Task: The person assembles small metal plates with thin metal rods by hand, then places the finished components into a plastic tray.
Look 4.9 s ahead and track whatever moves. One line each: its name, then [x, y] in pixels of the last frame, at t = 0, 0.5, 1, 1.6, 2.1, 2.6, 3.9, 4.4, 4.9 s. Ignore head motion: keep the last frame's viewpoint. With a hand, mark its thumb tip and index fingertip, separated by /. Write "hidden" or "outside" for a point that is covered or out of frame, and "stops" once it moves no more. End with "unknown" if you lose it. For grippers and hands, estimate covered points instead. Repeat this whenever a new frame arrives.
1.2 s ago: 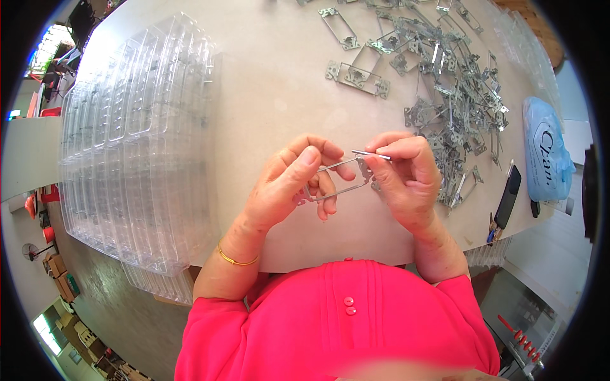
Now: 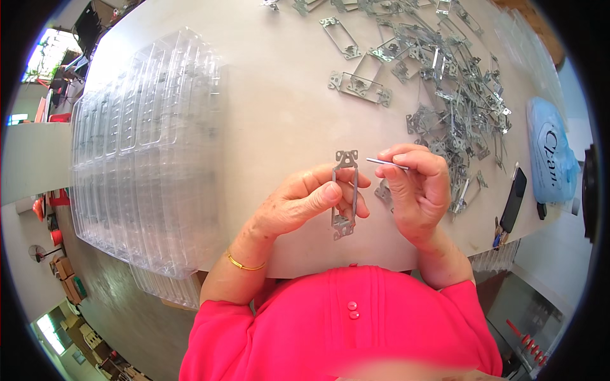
rectangular metal frame plate: [345, 194] [349, 199] [348, 204] [340, 210] [346, 197] [349, 202] [349, 222] [335, 193] [342, 188]
thin metal rod: [387, 164] [383, 168] [377, 173] [372, 175] [388, 167] [382, 174] [379, 192] [384, 152] [371, 168]
left hand: [335, 184]/[366, 181] [343, 192]/[371, 190] [336, 196]/[370, 192] [319, 191]/[363, 206] [337, 181]/[365, 191] [342, 187]/[368, 196] [338, 206]/[368, 223] [312, 179]/[358, 184] [333, 181]/[359, 175]
right hand: [385, 172]/[400, 159] [379, 173]/[393, 165] [370, 177]/[380, 167] [368, 173]/[372, 158] [387, 172]/[396, 161] [377, 176]/[386, 167] [371, 189]/[375, 173] [389, 161]/[386, 149] [374, 175]/[376, 168]

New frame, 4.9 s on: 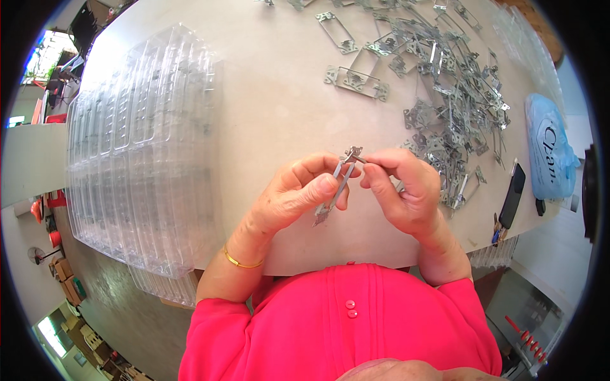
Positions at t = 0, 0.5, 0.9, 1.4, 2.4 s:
rectangular metal frame plate: [338, 184] [337, 172] [327, 165] [327, 171] [326, 154]
thin metal rod: [368, 164] [369, 168] [371, 145] [370, 141] [378, 136]
left hand: [329, 177]/[356, 170] [346, 185]/[345, 164] [338, 172]/[323, 152] [313, 157]/[306, 147] [300, 155]/[314, 170]
right hand: [371, 170]/[374, 163] [378, 174]/[376, 177] [378, 152]/[381, 159] [378, 150]/[380, 155] [382, 147]/[385, 142]

